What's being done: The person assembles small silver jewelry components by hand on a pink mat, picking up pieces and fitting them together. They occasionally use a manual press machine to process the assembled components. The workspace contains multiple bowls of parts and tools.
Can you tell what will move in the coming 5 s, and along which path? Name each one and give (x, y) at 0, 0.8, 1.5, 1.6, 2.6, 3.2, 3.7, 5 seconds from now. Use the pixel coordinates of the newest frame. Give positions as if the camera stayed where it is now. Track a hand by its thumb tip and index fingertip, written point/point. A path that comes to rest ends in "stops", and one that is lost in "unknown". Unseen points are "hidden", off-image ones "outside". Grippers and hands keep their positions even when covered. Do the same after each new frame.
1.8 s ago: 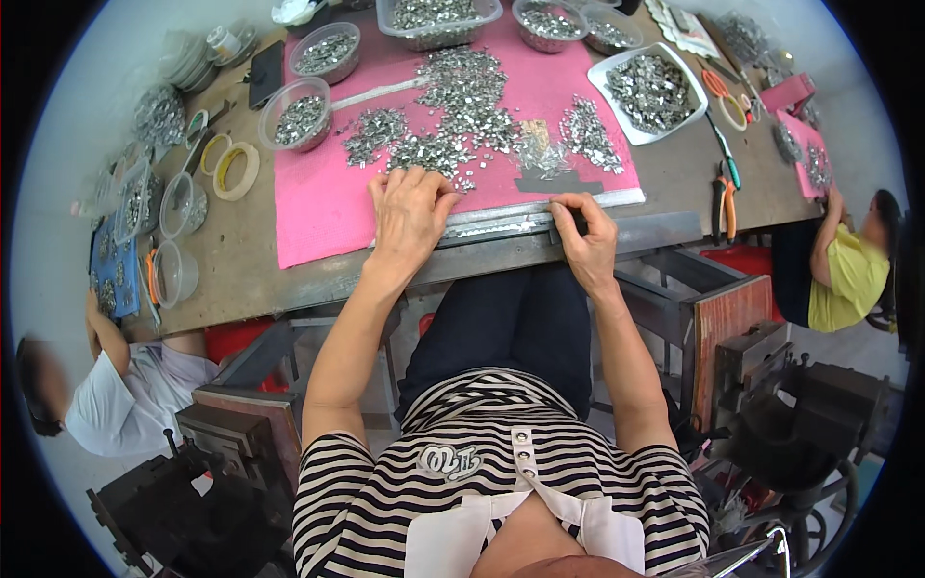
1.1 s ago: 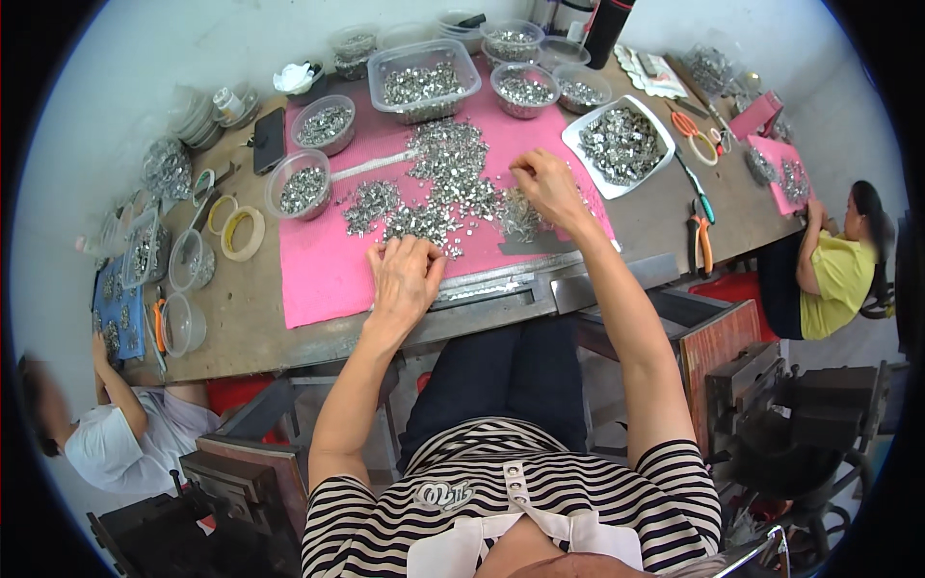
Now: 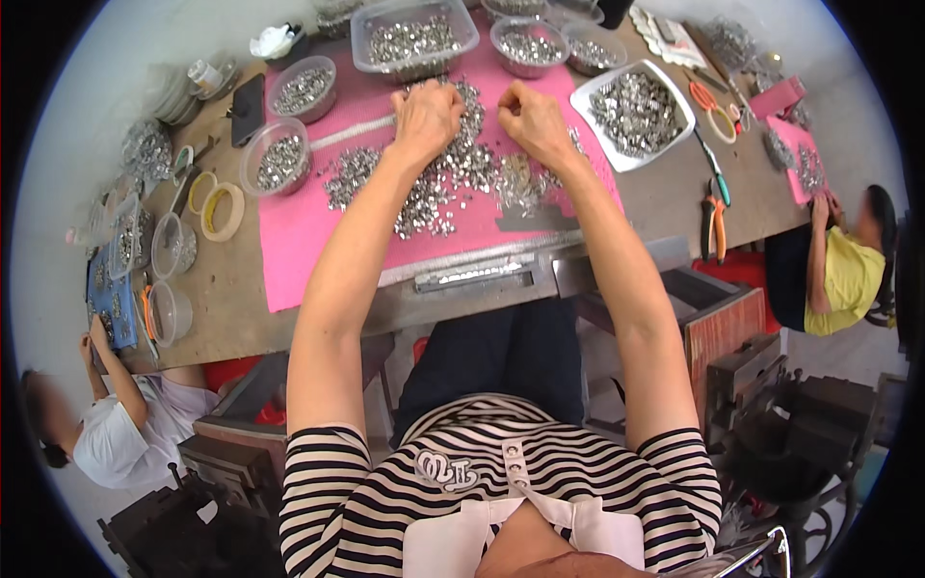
left hand: (461, 108)/(453, 105) (453, 96)/(447, 89) (488, 225)/(489, 222) (490, 231)/(489, 227) (481, 232)/(478, 228) (490, 261)/(489, 256) (493, 269)/(497, 258) (495, 205)/(492, 201)
right hand: (500, 112)/(504, 107) (525, 262)/(527, 256) (545, 225)/(543, 216) (539, 217)/(537, 209) (510, 228)/(512, 222) (522, 261)/(521, 256) (519, 266)/(517, 260) (571, 201)/(574, 198)

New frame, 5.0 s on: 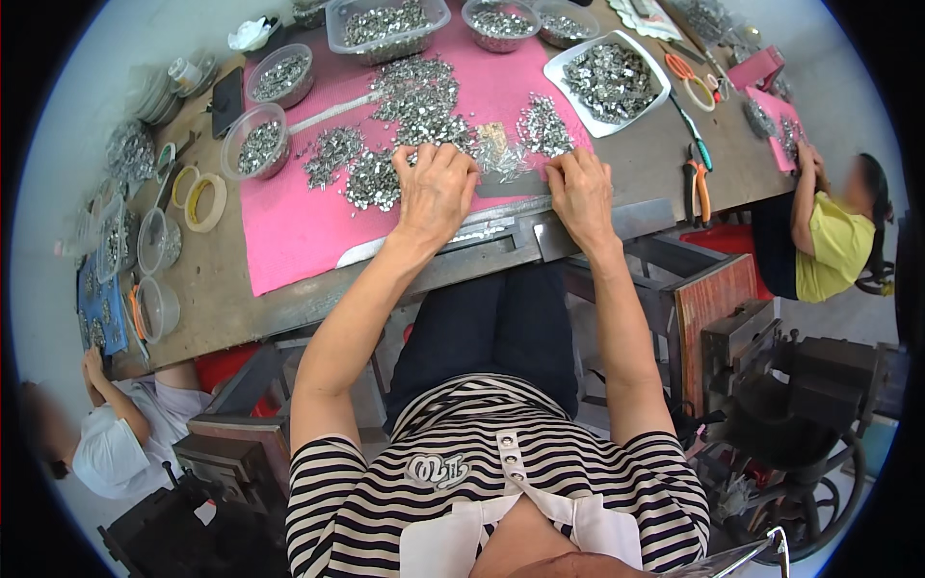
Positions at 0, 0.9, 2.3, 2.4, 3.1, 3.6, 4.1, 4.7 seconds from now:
dark steel jig holder: (470, 237) (470, 237) (475, 239) (467, 244) (749, 351) (762, 362) (765, 368) (762, 361)
narrow steel insert bar: (468, 234) (468, 234) (469, 239) (458, 243) (761, 354) (769, 367) (773, 373) (769, 363)
black press handwheel: (792, 474) (792, 474) (792, 474) (792, 474) (792, 474) (792, 474) (832, 481) (817, 484)
left hand: (474, 176)/(470, 171) (470, 234)/(470, 227) (466, 246)/(460, 208) (438, 252)/(422, 211) (702, 297)/(719, 277) (751, 327)/(760, 319) (713, 389)/(747, 334) (720, 385)/(752, 339)
right hand: (549, 169)/(553, 166) (493, 229)/(499, 224) (519, 240)/(521, 209) (517, 248)/(517, 211) (707, 377)/(730, 371) (708, 356)/(724, 372) (739, 533)/(737, 546) (816, 538)/(810, 542)

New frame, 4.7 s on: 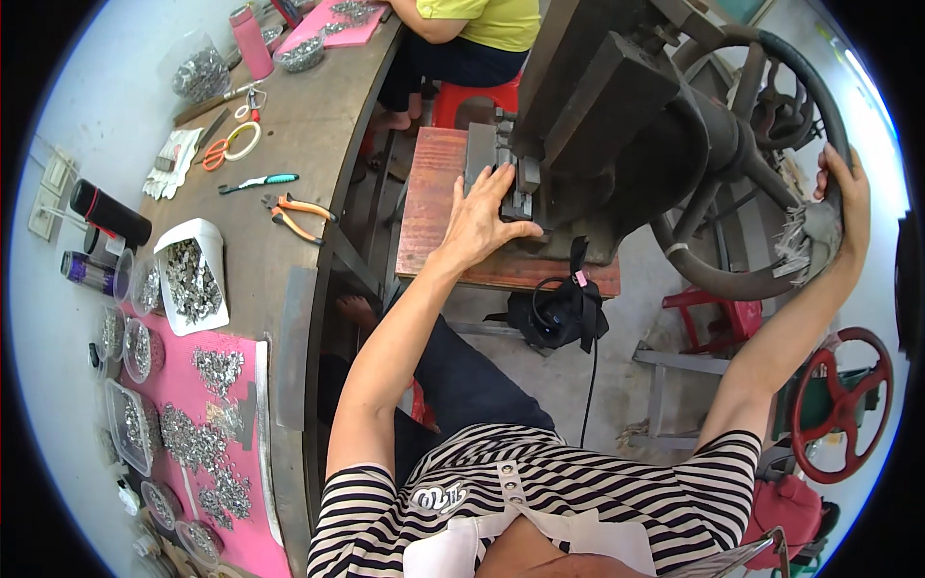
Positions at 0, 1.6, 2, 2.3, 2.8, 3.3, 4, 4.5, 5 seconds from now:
dark steel jig holder: (513, 191) (496, 210) (327, 348) (287, 447) (277, 444) (279, 458) (276, 464) (277, 456) (269, 452)
narrow steel insert bar: (513, 188) (497, 209) (323, 347) (283, 446) (283, 495) (287, 539) stops
black press handwheel: (744, 156) (716, 181) stops
left hand: (537, 237)/(506, 167) (477, 227)/(473, 205) (329, 371)/(307, 359) (297, 463)/(277, 457) (285, 462)/(263, 456) (294, 539)/(279, 533) (293, 472)/(260, 482) (294, 473)/(264, 484) (258, 447)/(244, 443)
right hand: (824, 148)/(822, 155) (703, 167)/(725, 120) (367, 321)/(336, 302) (305, 411)/(276, 411) (297, 429)/(253, 411) (292, 436)/(263, 421) (275, 425)/(264, 426) (210, 301)/(200, 301) (243, 370)/(237, 371)

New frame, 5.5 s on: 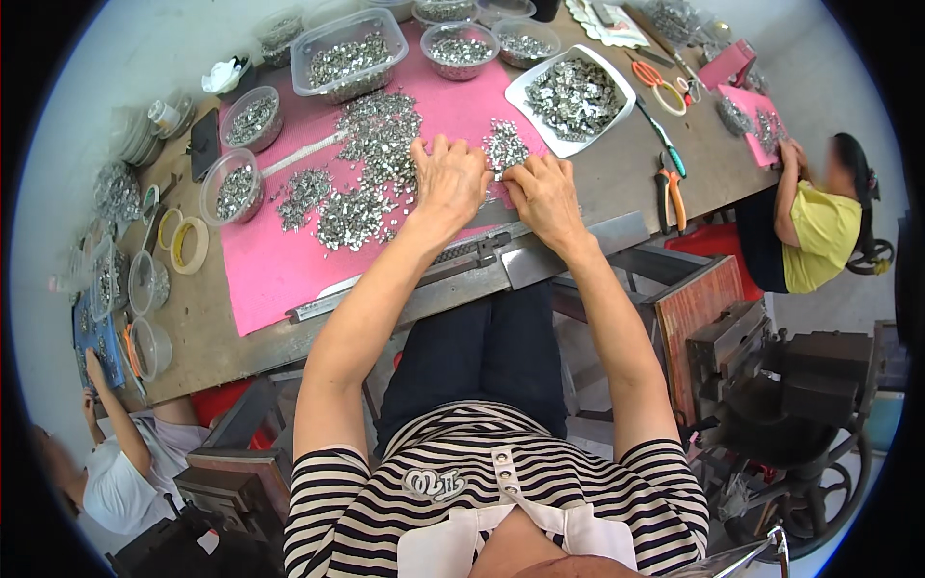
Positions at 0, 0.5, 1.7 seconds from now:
left hand: (486, 174)/(478, 167) (480, 177)/(477, 173) (446, 232)/(445, 229)

